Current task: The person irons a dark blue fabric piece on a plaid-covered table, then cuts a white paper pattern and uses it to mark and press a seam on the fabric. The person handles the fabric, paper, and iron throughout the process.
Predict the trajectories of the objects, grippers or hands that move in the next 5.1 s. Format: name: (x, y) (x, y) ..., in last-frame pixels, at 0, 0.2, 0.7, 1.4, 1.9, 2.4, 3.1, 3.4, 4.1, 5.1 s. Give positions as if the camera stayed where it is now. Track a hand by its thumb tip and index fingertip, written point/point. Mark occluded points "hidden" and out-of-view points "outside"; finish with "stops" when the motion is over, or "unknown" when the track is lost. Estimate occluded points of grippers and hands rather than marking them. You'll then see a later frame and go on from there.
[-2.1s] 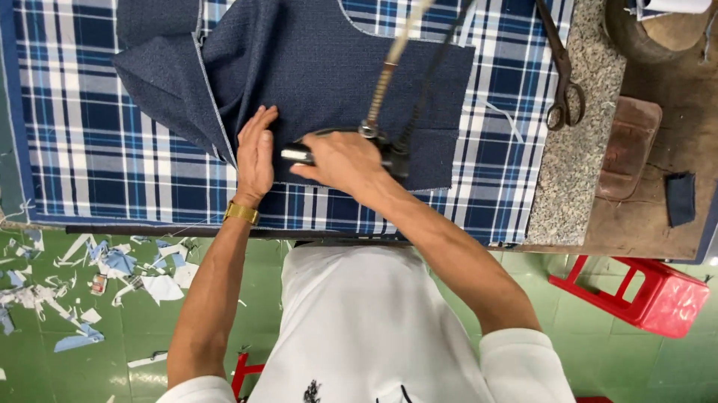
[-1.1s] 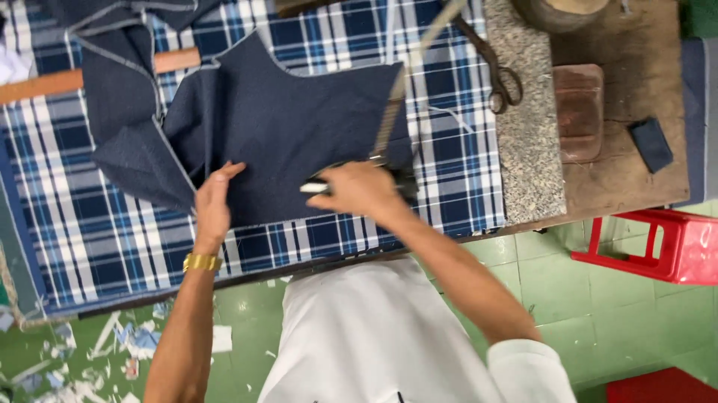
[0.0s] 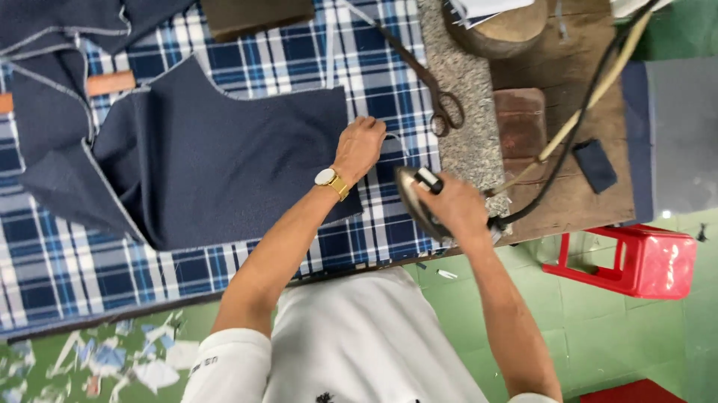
black and steel steam iron: (435, 205) (437, 185) (434, 168) (431, 165) (434, 166) stops
short narrow white strip: (394, 137) (363, 174) (303, 218) (307, 217) (307, 219) stops
left hand: (382, 135)/(379, 136) (352, 178)/(355, 179) (269, 229)/(261, 224) (338, 239)/(316, 214) (321, 246)/(297, 222) (341, 238)/(321, 213) (290, 231)/(285, 219) (288, 229)/(287, 228) (286, 221)/(289, 221) (308, 251)/(294, 225)
right hand: (411, 189)/(433, 193) (415, 167)/(439, 170) (408, 152)/(430, 152) (407, 151)/(430, 149) (408, 153)/(431, 148) (408, 151)/(431, 146) (326, 217)/(319, 212) (327, 216)/(323, 213) (330, 216)/(323, 215) (333, 235)/(326, 216)

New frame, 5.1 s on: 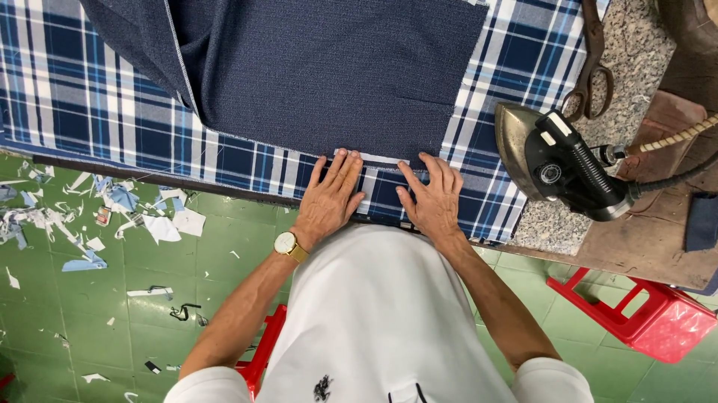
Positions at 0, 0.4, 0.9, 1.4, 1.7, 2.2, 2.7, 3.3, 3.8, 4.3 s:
left hand: (365, 192)/(363, 159) (369, 193)/(366, 159) (376, 196)/(373, 162) (361, 190)/(352, 154) (354, 190)/(353, 157) (355, 186)/(355, 154) (359, 189)/(360, 155) (359, 190)/(360, 156) (345, 189)/(338, 154) (377, 200)/(368, 162)
right hand: (399, 186)/(400, 162) (401, 184)/(405, 162) (407, 185)/(413, 163) (408, 185)/(418, 163) (408, 186)/(414, 164) (408, 186)/(413, 164) (409, 186)/(413, 163) (409, 186)/(415, 164) (476, 174)/(493, 154) (506, 163)/(520, 145)

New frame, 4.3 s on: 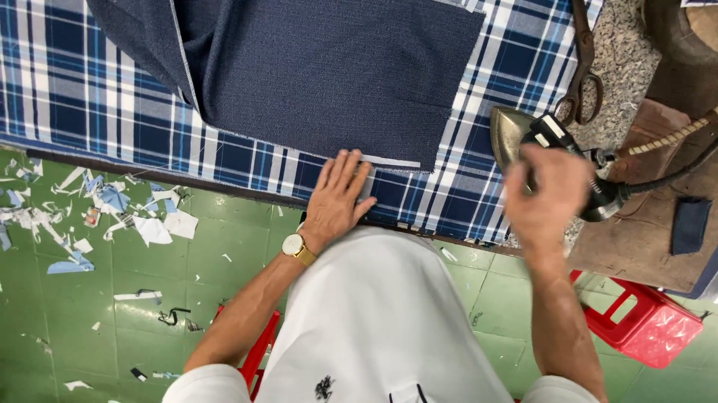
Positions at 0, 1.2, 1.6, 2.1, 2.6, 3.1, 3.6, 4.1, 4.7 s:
black and steel steam iron: (550, 163) (550, 163) (550, 163) (548, 160) (540, 169) (414, 172) (430, 165) (499, 177) (367, 160)
short narrow white strip: (385, 161) (381, 160) (381, 161) (368, 156) stops
left hand: (376, 199)/(367, 163) (355, 189)/(354, 154) (353, 189)/(350, 154) (288, 167)/(269, 143) (287, 168)/(269, 144) (289, 166)/(269, 145) (289, 166)/(270, 143) (289, 165)/(271, 143) (253, 154)/(245, 136)
right hand: (502, 162)/(516, 145) (407, 183)/(408, 163) (411, 183)/(413, 163) (537, 162)/(569, 122) (518, 162)/(538, 134) (368, 195)/(384, 168) (392, 187)/(408, 170) (468, 200)/(485, 183) (313, 179)/(327, 158)

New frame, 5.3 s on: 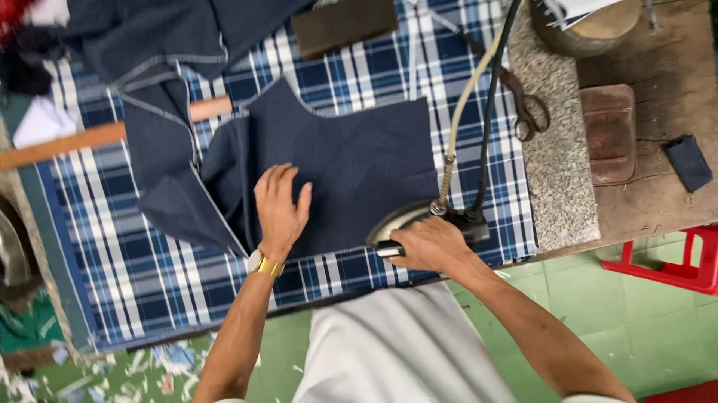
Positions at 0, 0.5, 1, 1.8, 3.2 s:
black and steel steam iron: (426, 229) (446, 229) (444, 230) (389, 234) (414, 229)
dark brown wooden block: (344, 25) (358, 14) (320, 73) (231, 212) (272, 263)
left hand: (309, 182)/(296, 168) (347, 66)/(325, 12) unknown
right hand: (393, 258)/(394, 242) (407, 265)/(417, 241) (411, 261)/(425, 236) (350, 268)/(364, 256) (374, 263)/(397, 245)

